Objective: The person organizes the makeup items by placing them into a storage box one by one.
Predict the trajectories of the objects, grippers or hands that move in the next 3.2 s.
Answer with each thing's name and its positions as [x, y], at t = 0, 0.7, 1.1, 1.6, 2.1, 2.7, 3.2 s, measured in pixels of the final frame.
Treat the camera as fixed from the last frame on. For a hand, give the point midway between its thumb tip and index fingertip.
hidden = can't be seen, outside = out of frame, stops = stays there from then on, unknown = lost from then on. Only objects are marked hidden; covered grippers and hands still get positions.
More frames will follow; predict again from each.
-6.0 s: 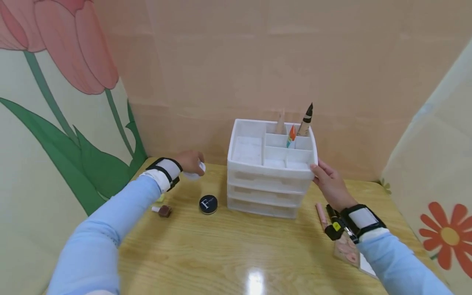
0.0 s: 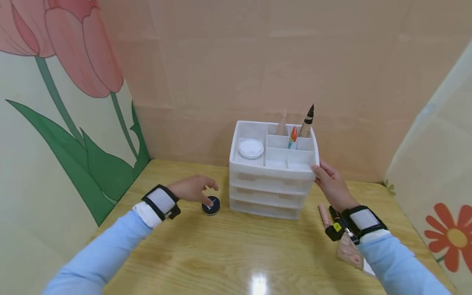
round powder jar with navy lid: [211, 206] [211, 205] [213, 204] [214, 204] [214, 204] [212, 200] [216, 189]

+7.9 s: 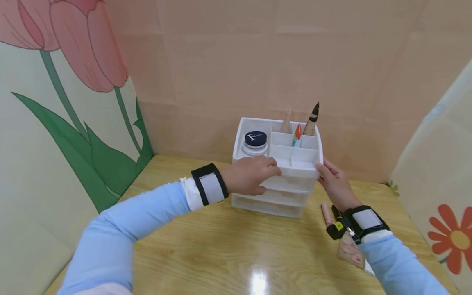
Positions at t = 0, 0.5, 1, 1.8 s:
left hand: [285, 182] [295, 180] [298, 176] [297, 175]

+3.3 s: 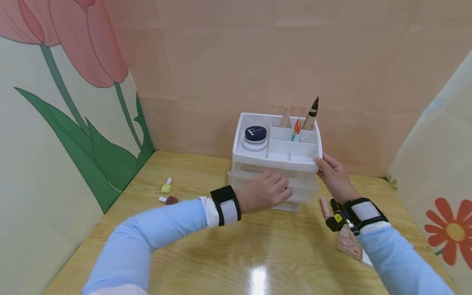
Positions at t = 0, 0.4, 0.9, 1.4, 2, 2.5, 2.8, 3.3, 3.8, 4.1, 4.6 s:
translucent plastic drawer: [272, 182] [273, 188] [274, 194] stops
left hand: [298, 188] [299, 196] [300, 207] [299, 210] [286, 201] [249, 174] [225, 164] [195, 169] [184, 180] [182, 185] [182, 187]

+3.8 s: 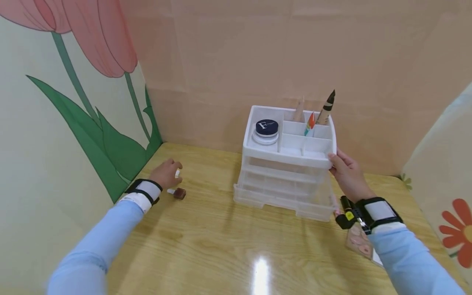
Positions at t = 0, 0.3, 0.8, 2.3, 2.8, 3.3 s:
yellow nail polish bottle: [176, 176] [176, 177] [177, 179] [204, 162] [228, 164] [262, 169]
left hand: [192, 174] [191, 179] [190, 181] [219, 167] [243, 171] [275, 176]

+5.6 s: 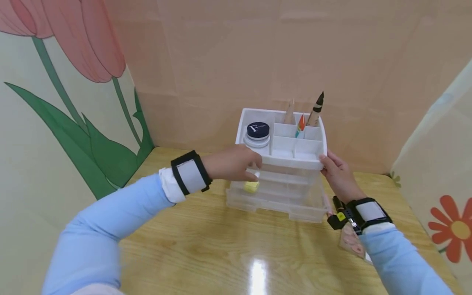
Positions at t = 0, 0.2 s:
left hand: [270, 177] [255, 176]

